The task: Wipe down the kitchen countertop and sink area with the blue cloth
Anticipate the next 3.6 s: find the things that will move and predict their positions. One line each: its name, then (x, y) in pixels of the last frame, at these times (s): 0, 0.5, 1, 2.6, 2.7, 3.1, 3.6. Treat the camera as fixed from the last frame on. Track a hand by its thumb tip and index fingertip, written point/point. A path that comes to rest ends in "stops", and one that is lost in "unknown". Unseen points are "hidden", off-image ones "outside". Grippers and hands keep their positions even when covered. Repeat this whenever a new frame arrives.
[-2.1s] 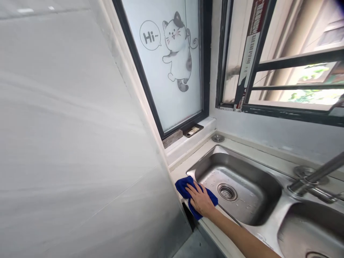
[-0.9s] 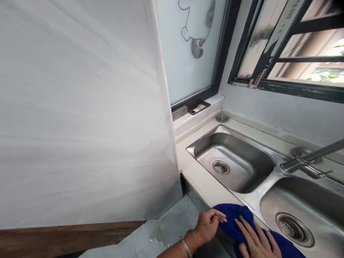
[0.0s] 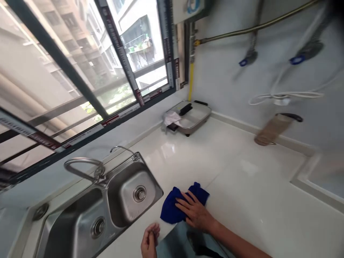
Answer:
blue cloth: (183, 203) (234, 197) (236, 202) (214, 179) (213, 180) (223, 168) (219, 181)
left hand: (151, 230)/(154, 227) (176, 215)/(178, 214) (215, 212)/(213, 201) (196, 174)/(195, 177) (194, 175)/(194, 179) (203, 152)/(201, 155) (187, 164)/(186, 162)
right hand: (191, 218)/(174, 205) (225, 195)/(228, 183) (257, 226)/(263, 215) (229, 193)/(228, 196) (229, 196)/(229, 200) (252, 176)/(250, 183) (264, 221)/(264, 218)

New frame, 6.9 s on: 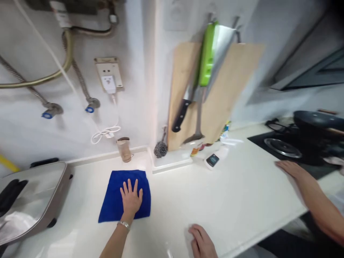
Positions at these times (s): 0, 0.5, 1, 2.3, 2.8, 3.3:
blue cloth: (126, 195) (161, 198) (198, 201) (199, 194) (179, 204) (157, 216)
right hand: (196, 239)/(189, 231) (219, 238)/(213, 226) (234, 222)/(230, 217) (238, 228)/(234, 220) (240, 231)/(234, 224) (228, 226)/(225, 221)

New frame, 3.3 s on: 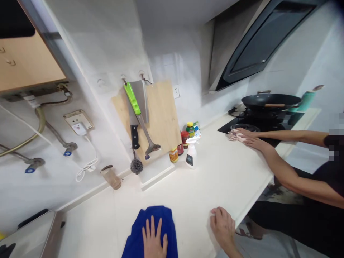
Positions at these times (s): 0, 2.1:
blue cloth: (151, 233) outside
left hand: (160, 235)/(160, 220) (127, 251)/(122, 238)

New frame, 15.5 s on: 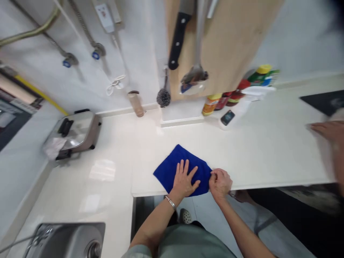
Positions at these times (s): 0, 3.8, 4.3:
blue cloth: (183, 171) (79, 171) (109, 164)
left hand: (199, 183)/(197, 167) (88, 161)/(84, 157) (118, 156)/(114, 149)

